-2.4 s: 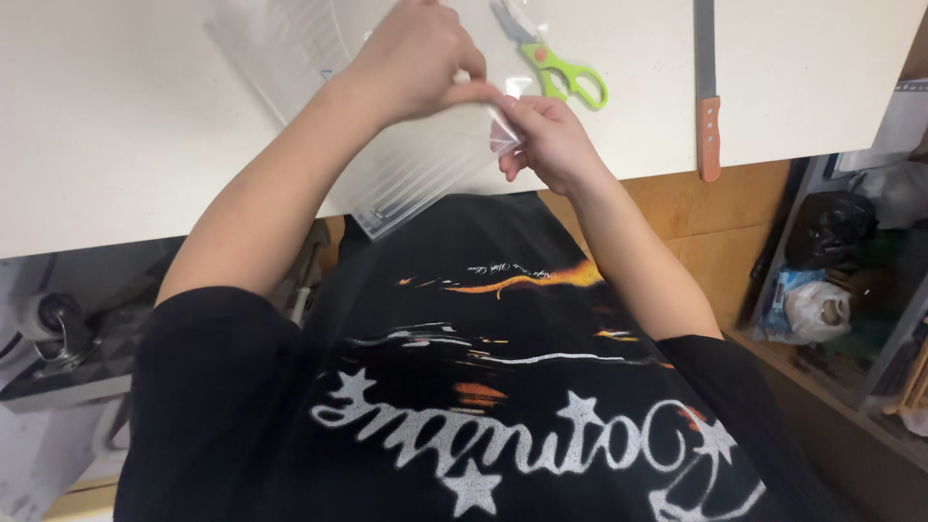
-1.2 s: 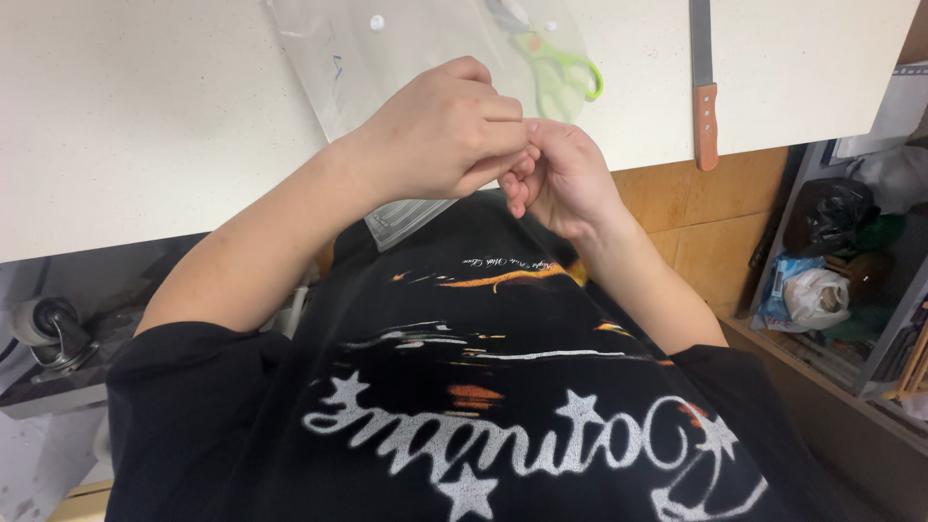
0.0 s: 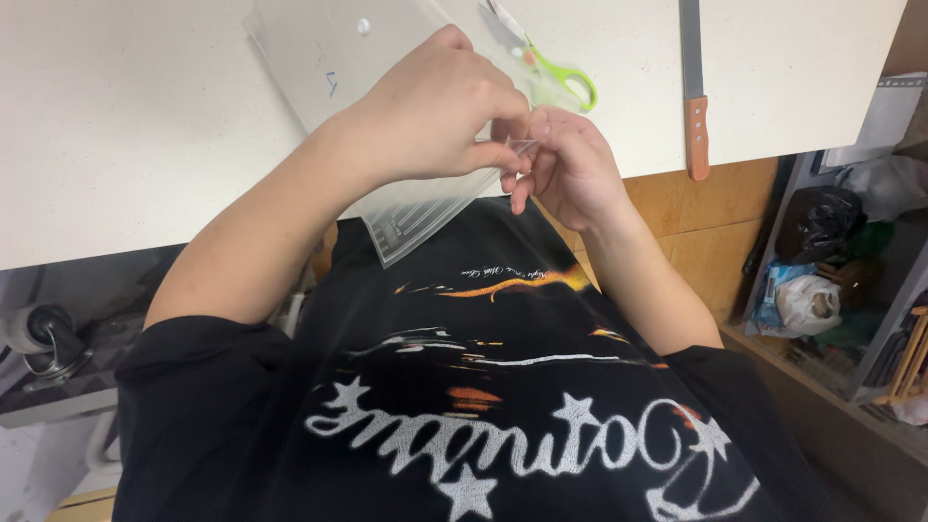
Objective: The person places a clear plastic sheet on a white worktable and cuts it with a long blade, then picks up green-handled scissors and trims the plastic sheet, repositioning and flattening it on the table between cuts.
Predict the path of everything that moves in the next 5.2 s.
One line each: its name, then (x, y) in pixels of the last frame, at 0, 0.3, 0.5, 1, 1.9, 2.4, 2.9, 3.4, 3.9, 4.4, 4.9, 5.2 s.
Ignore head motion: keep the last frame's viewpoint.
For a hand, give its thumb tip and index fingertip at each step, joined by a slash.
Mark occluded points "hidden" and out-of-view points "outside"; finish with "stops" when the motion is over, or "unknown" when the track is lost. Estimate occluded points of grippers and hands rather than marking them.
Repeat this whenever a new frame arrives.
clear plastic document folder: (392, 94) (383, 90) (408, 72) (361, 27) (270, 47) (284, 52) (289, 73) (276, 71) (266, 76) (277, 68) (275, 69) (266, 56)
green-handled scissors: (539, 62) (539, 62) (539, 62) (539, 62) (543, 89) (490, 168) (451, 202) (434, 202) (389, 212) (395, 201) (371, 183) (421, 125)
left hand: (516, 169)/(506, 143) (524, 182)/(539, 87) (534, 272)/(538, 232) (362, 112)/(386, 136) (249, 31)/(258, 61) outside/(248, 20) outside/(251, 8) outside/(248, 3) outside outside/(242, 10) outside (465, 157)/(406, 43)
right hand: (544, 119)/(527, 143) (556, 112)/(539, 131) (581, 93)/(566, 115) (528, 99)/(518, 130) (556, 140)/(573, 116) (557, 226)/(517, 188) (532, 261)/(491, 192) (528, 250)/(480, 190) (510, 241)/(455, 184) (516, 220)/(459, 175) (529, 216)/(454, 163) (554, 157)/(466, 146)

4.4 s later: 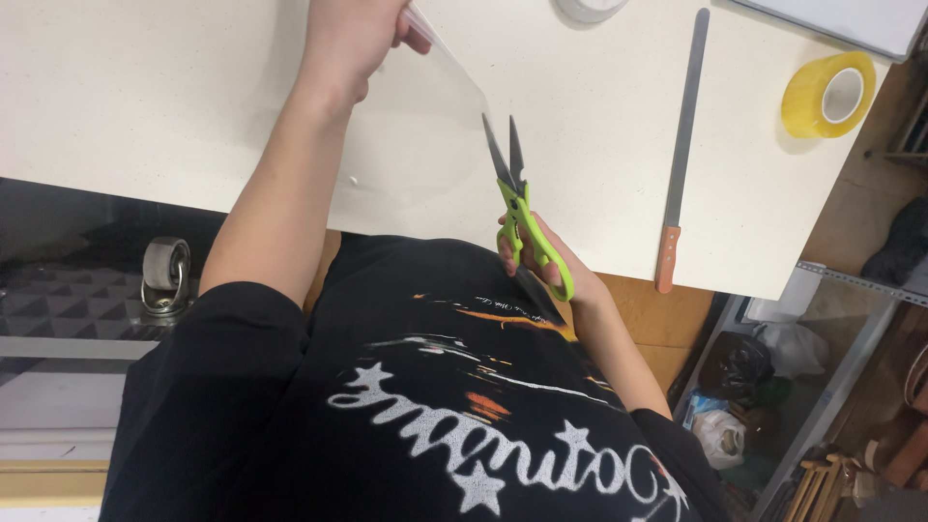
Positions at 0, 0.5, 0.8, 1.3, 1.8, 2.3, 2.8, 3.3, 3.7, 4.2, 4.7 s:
clear plastic document folder: (394, 87) (406, 87) (393, 76) (420, 92) (428, 103) (431, 108) (431, 111) (426, 115) (427, 113) (429, 116) (432, 121)
green-handled scissors: (519, 206) (530, 185) (545, 161) (559, 156) (568, 152) (567, 156) (571, 156) (572, 152) stops
left hand: outside/(390, 38) outside/(453, 39) (514, 205)/(504, 106) (481, 165)/(495, 142) (505, 194)/(520, 169) (504, 198)/(523, 173) (508, 205)/(528, 180) (512, 211)/(533, 183) (513, 211)/(535, 183) (520, 214)/(537, 190) (524, 227)/(540, 199)
right hand: (549, 264)/(499, 218) (566, 262)/(504, 206) (588, 226)/(511, 197) (597, 217)/(517, 199) (604, 225)/(520, 202) (601, 226)/(519, 205) (612, 221)/(522, 203) (613, 216)/(519, 194) (609, 221)/(520, 193) (605, 220)/(521, 195) (611, 216)/(523, 201)

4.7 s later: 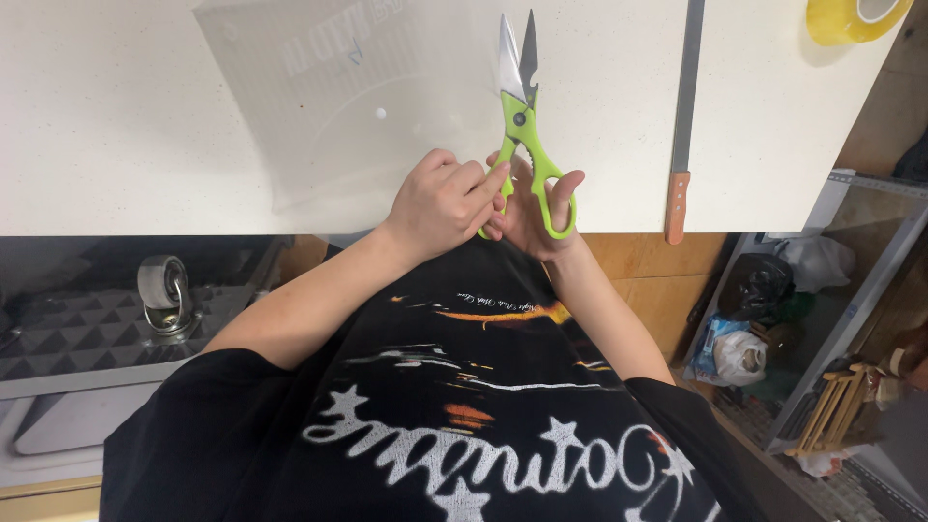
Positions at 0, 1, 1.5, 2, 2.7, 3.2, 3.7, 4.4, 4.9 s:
clear plastic document folder: (365, 96) (380, 99) (389, 102) (398, 99) (409, 101) (413, 99) (422, 95) (437, 99) (452, 106)
green-handled scissors: (521, 123) (525, 116) (524, 113) (529, 109) (539, 101) (540, 94) (545, 89) (558, 77) (568, 75)
left hand: (494, 201)/(506, 167) (501, 217)/(520, 179) (501, 221)/(521, 186) (504, 228)/(526, 194) (510, 239)/(532, 208) (512, 246)/(536, 218) (515, 251)/(541, 223) (520, 256)/(547, 232) (522, 266)/(547, 243)
right hand: (591, 172)/(493, 166) (590, 167)/(494, 152) (586, 166)/(494, 157) (589, 166)/(495, 150) (605, 160)/(501, 140) (604, 156)/(501, 132) (606, 152)/(504, 127) (616, 142)/(514, 116) (628, 139)/(525, 113)

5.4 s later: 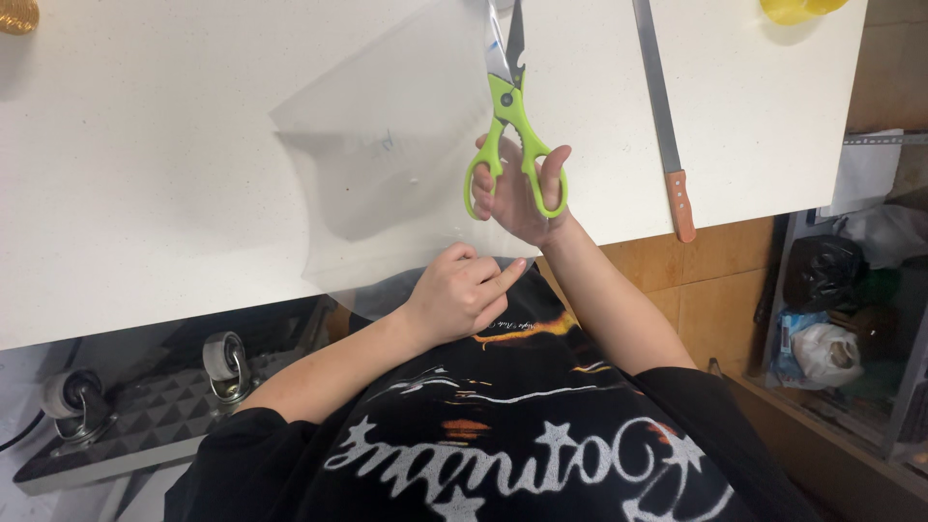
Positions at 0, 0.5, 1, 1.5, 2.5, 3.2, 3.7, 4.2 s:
clear plastic document folder: (406, 155) (417, 154) (417, 157) (423, 157) (416, 158) (439, 121) (413, 127) (418, 156)
green-handled scissors: (508, 103) (520, 96) (528, 89) (537, 92) (541, 98) (568, 82) (563, 113) (562, 134)
left hand: (504, 291)/(525, 266) (507, 299)/(529, 273) (508, 303)/(529, 277) (507, 309)/(529, 283) (506, 314)/(528, 288) (495, 193)/(494, 134) outside (510, 16)/(488, 26)
right hand: (574, 147)/(480, 144) (586, 143)/(491, 135) (594, 141)/(499, 129) (596, 148)/(515, 131) (599, 157)/(522, 139) (636, 164)/(533, 126) (637, 208)/(526, 153) (641, 226)/(525, 172)

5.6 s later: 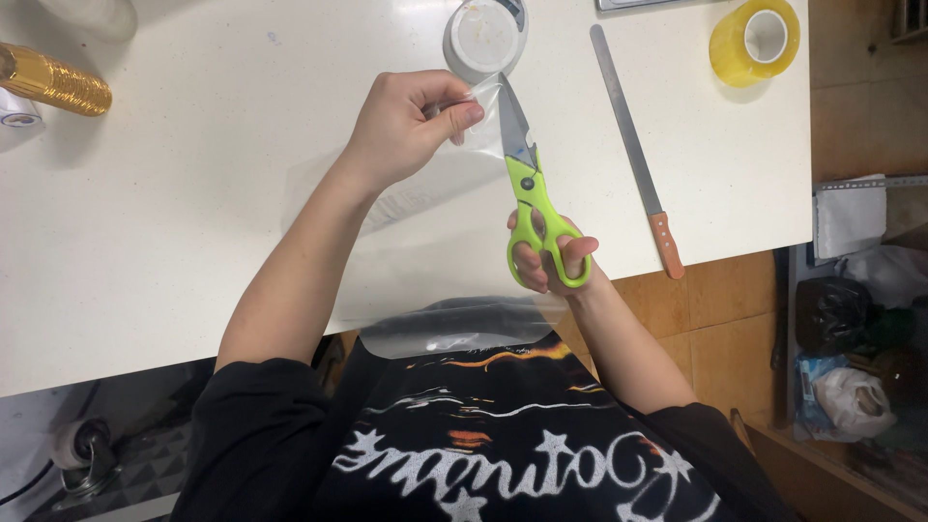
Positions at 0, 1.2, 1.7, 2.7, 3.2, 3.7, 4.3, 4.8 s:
clear plastic document folder: (428, 218) (396, 190) (399, 196) (352, 106) (367, 180) (407, 152) (382, 202) (358, 201)
green-handled scissors: (528, 186) (553, 201) (553, 174) (564, 170) stops
left hand: (479, 110)/(470, 118) (469, 145)/(455, 144) (468, 158)/(456, 155) (408, 213)/(388, 205) (450, 263)/(433, 220) (419, 198)/(420, 173) (256, 307)/(263, 291) (324, 243)/(296, 220)
right hand: (598, 243)/(512, 226) (550, 226)/(537, 218) (536, 216)/(548, 190) (472, 99)/(468, 6) (470, 152)/(467, 110) (507, 204)/(485, 189) (502, 268)/(492, 239) (481, 279)/(466, 250)

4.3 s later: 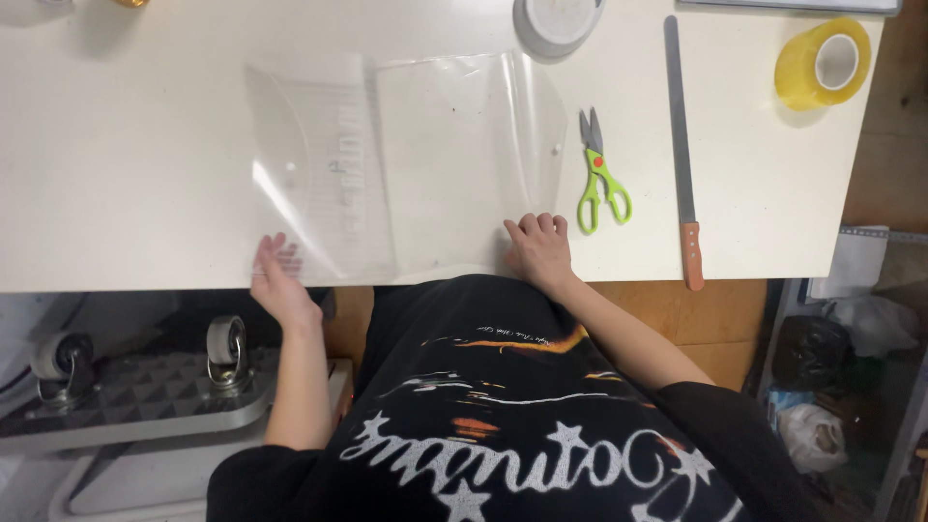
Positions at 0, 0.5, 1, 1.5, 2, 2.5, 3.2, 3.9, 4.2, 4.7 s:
clear plastic document folder: (406, 167) (383, 162) (355, 138) (343, 146) (359, 154) (353, 177) (352, 201) (393, 153) (398, 136) (395, 150)
green-handled scissors: (597, 165) (597, 165) (598, 167) (598, 187) (492, 102) (470, 145) (467, 133) (480, 97) (502, 74) (527, 64)
left hand: (265, 251)/(272, 236) (342, 198)/(319, 171) (420, 192)/(417, 158) (439, 211)/(464, 184) (482, 242)/(492, 236) (371, 109)/(293, 56) (327, 120)/(252, 73) (390, 171)/(378, 163) (419, 222)/(414, 206) (455, 237)/(457, 229)
right hand: (512, 253)/(508, 223) (489, 260)/(479, 229) (593, 209)/(615, 185) (598, 226)/(604, 227) (523, 126)/(485, 153) (499, 185)/(466, 213) (518, 179)/(466, 231) (542, 141)/(484, 202) (568, 136)/(495, 192) (560, 144)/(493, 154)

